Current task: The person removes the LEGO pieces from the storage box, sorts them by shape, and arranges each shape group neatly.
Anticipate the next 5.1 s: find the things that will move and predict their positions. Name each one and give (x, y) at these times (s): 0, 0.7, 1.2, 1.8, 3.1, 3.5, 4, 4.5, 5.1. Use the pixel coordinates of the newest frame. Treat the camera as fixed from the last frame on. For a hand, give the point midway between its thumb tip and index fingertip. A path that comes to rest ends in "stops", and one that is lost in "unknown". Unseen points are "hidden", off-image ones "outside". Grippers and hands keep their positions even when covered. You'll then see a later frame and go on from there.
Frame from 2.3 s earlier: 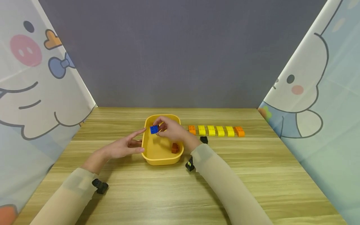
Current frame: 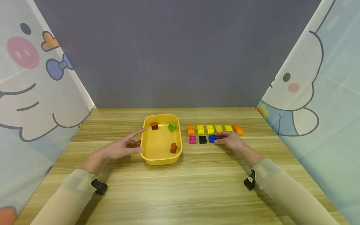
brown square LEGO brick: (174, 148) (174, 148) (174, 148) (174, 149) (161, 148) (162, 149) (161, 146) (167, 136) (198, 130)
right hand: (215, 140) (217, 135) (182, 136) (171, 147) (160, 151) (161, 152) (159, 150) (164, 140) (197, 132)

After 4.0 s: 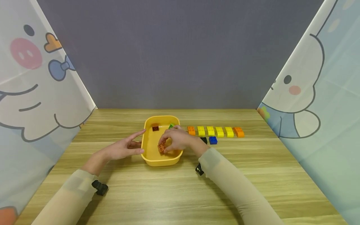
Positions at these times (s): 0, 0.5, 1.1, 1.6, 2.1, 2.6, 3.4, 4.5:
brown square LEGO brick: (162, 148) (168, 138) (199, 131) (219, 134) (226, 138) (224, 141) stops
right hand: (160, 151) (165, 141) (198, 133) (222, 135) (229, 140) (226, 143) (226, 141) (183, 130)

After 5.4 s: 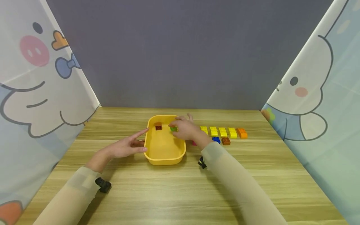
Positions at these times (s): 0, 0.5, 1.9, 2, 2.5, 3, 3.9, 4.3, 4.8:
lime green square LEGO brick: (174, 129) (171, 132) (165, 137) (165, 137) (164, 134) (184, 126) (235, 134) (237, 143) (236, 142)
right hand: (169, 130) (165, 134) (162, 139) (162, 139) (162, 136) (182, 127) (238, 135) (240, 142) (239, 142)

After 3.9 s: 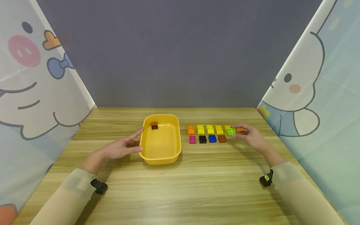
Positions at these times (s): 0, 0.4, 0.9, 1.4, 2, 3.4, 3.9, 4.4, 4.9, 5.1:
lime green square LEGO brick: (231, 132) (233, 140) stops
brown square LEGO brick: (154, 126) (154, 126) (154, 126) (154, 126) (154, 126) (154, 126) (153, 127) (153, 129) (153, 133) (153, 134)
right hand: (234, 133) (236, 140) (235, 139) (237, 138) (205, 132) (152, 128) (154, 129) (153, 129) (153, 131) (153, 134)

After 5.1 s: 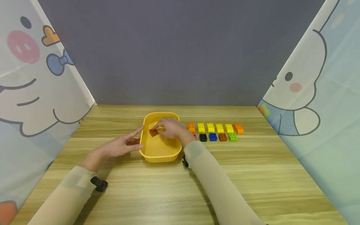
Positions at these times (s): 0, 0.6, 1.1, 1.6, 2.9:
brown square LEGO brick: (154, 132) (156, 134) (155, 129) (187, 124) (243, 138)
right hand: (154, 132) (154, 137) (152, 131) (185, 126) (247, 140)

